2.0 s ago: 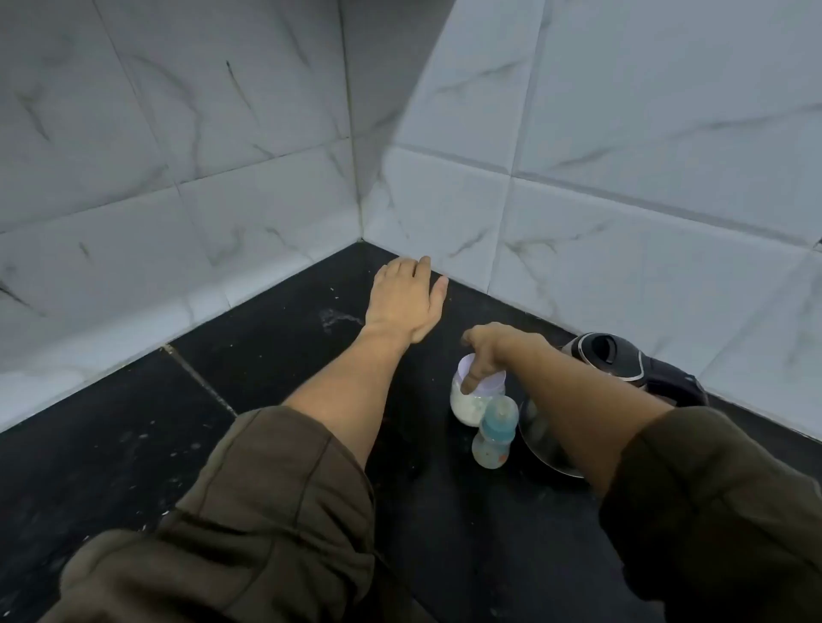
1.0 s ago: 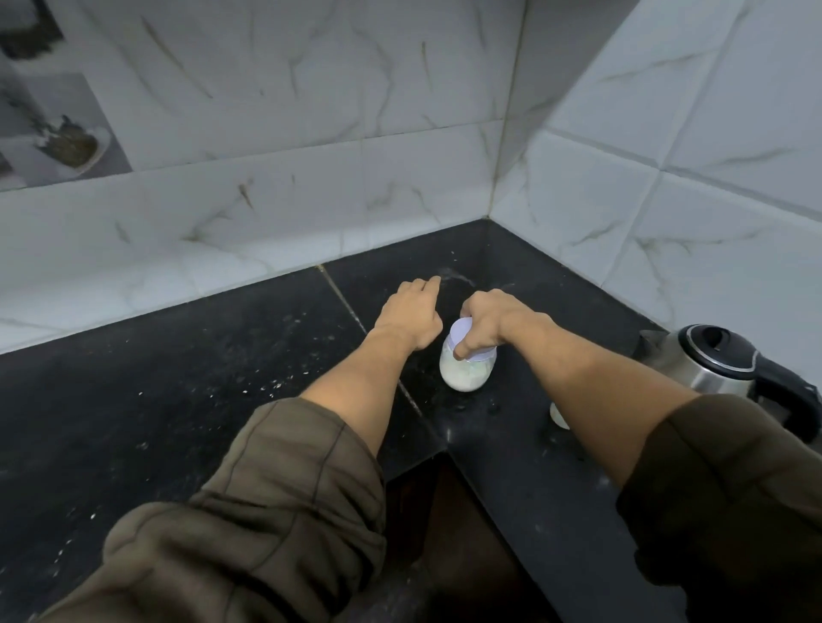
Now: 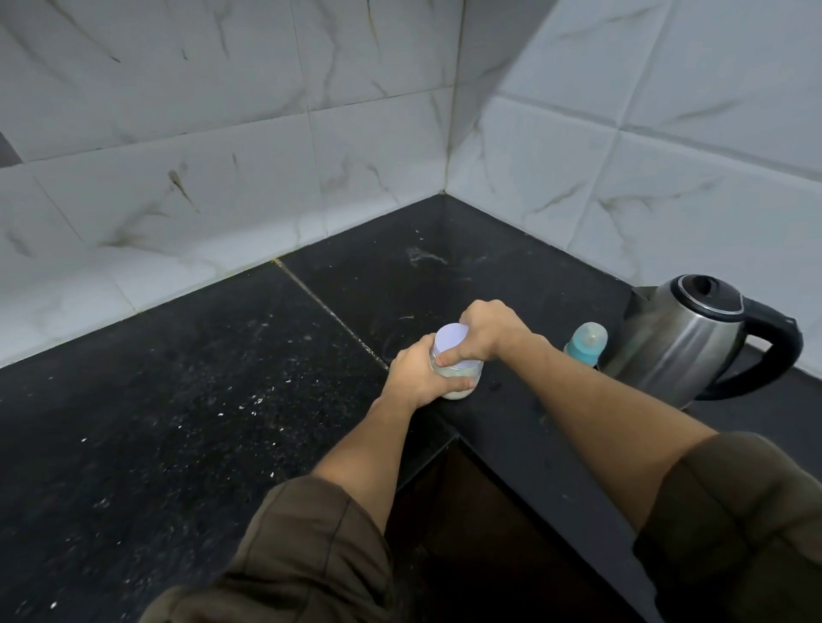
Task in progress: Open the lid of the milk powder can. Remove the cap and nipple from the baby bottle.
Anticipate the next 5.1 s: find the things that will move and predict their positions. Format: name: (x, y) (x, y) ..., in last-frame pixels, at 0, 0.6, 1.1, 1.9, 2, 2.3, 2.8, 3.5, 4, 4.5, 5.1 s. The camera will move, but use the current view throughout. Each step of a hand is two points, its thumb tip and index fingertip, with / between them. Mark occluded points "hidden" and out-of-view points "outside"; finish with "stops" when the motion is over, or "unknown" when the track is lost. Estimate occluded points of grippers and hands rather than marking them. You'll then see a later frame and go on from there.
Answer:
lavender jar lid: (456, 340) (454, 346) (457, 340) (451, 334) (450, 297) (447, 297) (428, 320) stops
baby bottle body: (561, 378) (561, 378) (561, 378) (561, 378) (561, 378) (561, 378) (561, 378) (561, 378) (567, 376) (576, 371) (580, 377)
clear bottle cap: (591, 338) (591, 338) (591, 338) (591, 338) (591, 338) (591, 338) (591, 338) (591, 338) (589, 338) (615, 324) (634, 335)
nipple with teal ring: (584, 349) (584, 349) (584, 349) (584, 349) (584, 349) (584, 349) (584, 349) (584, 349) (582, 354) (608, 340) (614, 346)
left hand: (473, 386)/(446, 349) (473, 384)/(447, 353) (471, 385)/(448, 348) (469, 385)/(448, 351) (470, 386)/(452, 347) (471, 386)/(454, 343) (469, 387)/(442, 349) (486, 364)/(436, 276) (596, 382)/(557, 313) (623, 360)/(597, 337) (630, 374)/(612, 347)
right hand: (436, 364)/(466, 345) (470, 367)/(433, 328) (460, 363)/(450, 310) (454, 350)/(430, 313) (446, 323)/(426, 282) (441, 310)/(457, 292) (435, 338)/(442, 324) (562, 318)/(564, 299) (584, 354)/(578, 326) (599, 333)/(603, 324) (632, 356)/(611, 326)

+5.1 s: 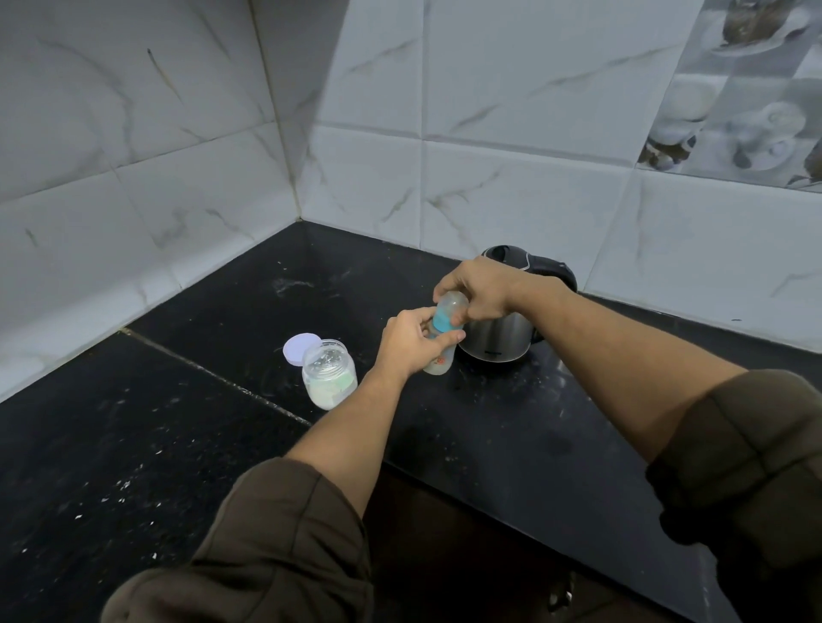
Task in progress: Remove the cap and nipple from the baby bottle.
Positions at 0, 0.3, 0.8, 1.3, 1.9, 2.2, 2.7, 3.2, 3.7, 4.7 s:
baby bottle body: (439, 353) (434, 371) (435, 385) (440, 388) (434, 360) (431, 348) (422, 344) (414, 342) (409, 346) (405, 359)
clear bottle cap: (452, 307) (478, 309) (506, 416) (509, 424) stops
nipple with teal ring: (444, 320) (439, 332) (438, 348) (444, 353) (437, 321) (434, 310) (429, 311) (416, 305) (412, 312) (460, 382)
left hand: (461, 339)/(447, 321) (453, 351)/(433, 336) (454, 364)/(432, 348) (461, 372)/(437, 350) (455, 354)/(435, 342) (451, 343)/(437, 332) (441, 339)/(430, 321) (432, 338)/(420, 320) (427, 343)/(413, 328) (425, 360)/(403, 350)
right hand: (457, 324)/(438, 305) (478, 319)/(467, 293) (522, 418)/(508, 405) (483, 388)/(486, 355) (424, 336)/(449, 323) (429, 327)/(435, 304) (416, 319)/(425, 295) (409, 320)/(410, 293) (402, 325)/(416, 302) (466, 393)/(463, 369)

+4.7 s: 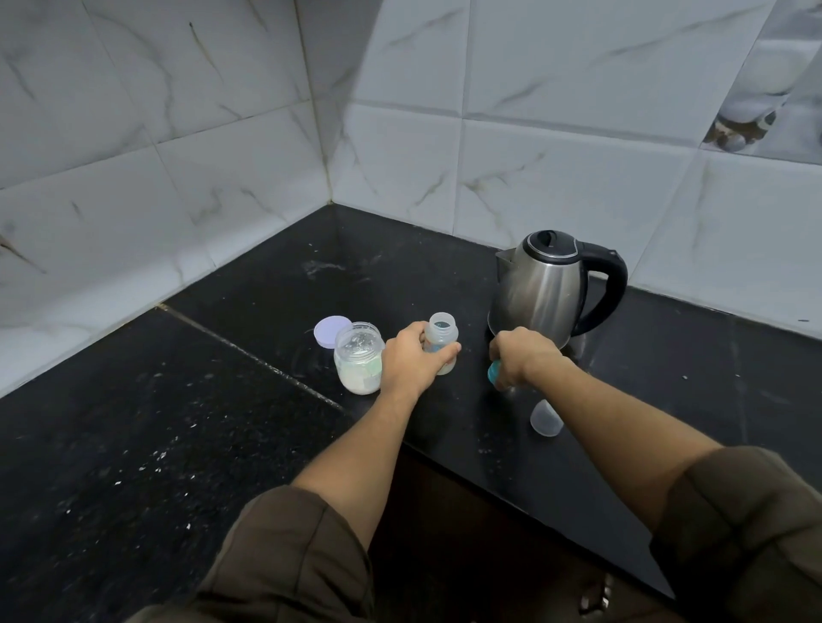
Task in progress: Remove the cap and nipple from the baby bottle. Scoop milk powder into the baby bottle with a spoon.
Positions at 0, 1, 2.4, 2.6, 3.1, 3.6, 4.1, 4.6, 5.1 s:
clear milk powder jar: (358, 360) (358, 360) (365, 359) (348, 326) (347, 298) (348, 300) (343, 289) (342, 288) (329, 289)
nipple with teal ring: (497, 372) (511, 394) stops
left hand: (462, 347)/(438, 336) (463, 368)/(436, 355) (381, 369)/(360, 338) (370, 342)/(346, 305) (371, 315)/(342, 272) (373, 322)/(348, 277) (367, 309)/(342, 277) (361, 310)/(334, 274) (356, 308)/(321, 277)
right hand: (502, 384)/(499, 359) (503, 383)/(500, 349) (367, 346)/(354, 347) (365, 327)/(354, 321) (348, 305)/(349, 308) (357, 298)/(358, 296) (357, 280)/(363, 285) (363, 280)/(376, 270) (365, 269)/(359, 276)

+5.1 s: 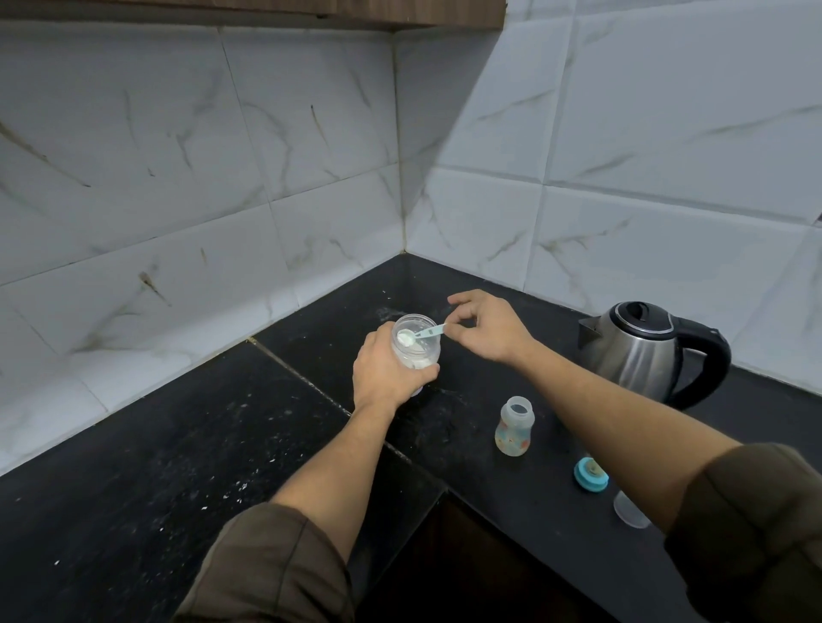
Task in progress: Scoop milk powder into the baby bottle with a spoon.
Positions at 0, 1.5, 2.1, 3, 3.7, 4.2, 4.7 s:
clear milk powder jar: (415, 346) (412, 397) stops
baby bottle body: (515, 426) (515, 426) (515, 426) (517, 426) (521, 369) (529, 359) (527, 371)
small pale green scoop: (420, 334) (440, 351) (474, 342) (543, 381) (542, 344) (551, 334) (561, 331)
left hand: (439, 366)/(406, 333) (438, 413)/(398, 380) (476, 389)/(392, 328) (541, 437)/(505, 410) (540, 374)/(513, 350) (551, 365)/(524, 342) (552, 381)/(524, 358)
right hand: (451, 329)/(444, 336) (470, 351)/(469, 354) (505, 343)/(506, 347) (574, 388)/(576, 401) (576, 351)/(573, 355) (589, 344)/(592, 348) (599, 339)/(595, 343)

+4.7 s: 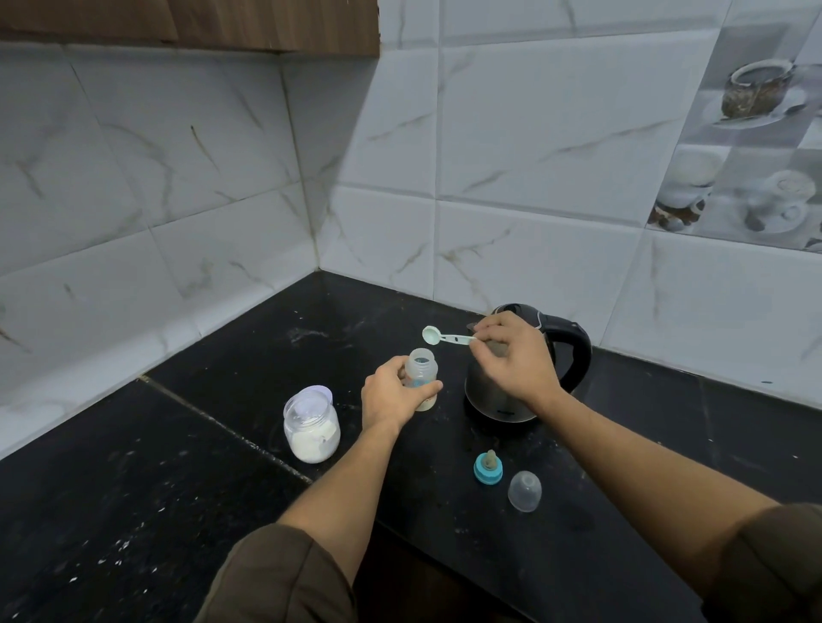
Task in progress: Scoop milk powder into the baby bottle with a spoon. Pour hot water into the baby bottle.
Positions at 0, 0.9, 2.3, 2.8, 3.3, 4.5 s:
baby bottle body: (421, 379) (424, 433) (424, 435) (424, 435) (427, 432) (457, 362)
small pale green scoop: (444, 338) (444, 361) (312, 408) stops
left hand: (442, 386)/(417, 366) (445, 449)/(399, 404) (294, 350)/(300, 335) (397, 410)/(414, 383) (422, 448)/(430, 423) (474, 364)/(458, 346)
right hand: (474, 342)/(471, 347) (473, 358)/(466, 364) (344, 351)/(345, 361) (473, 304)/(470, 306) (536, 300)/(549, 304) (565, 309)/(580, 342)

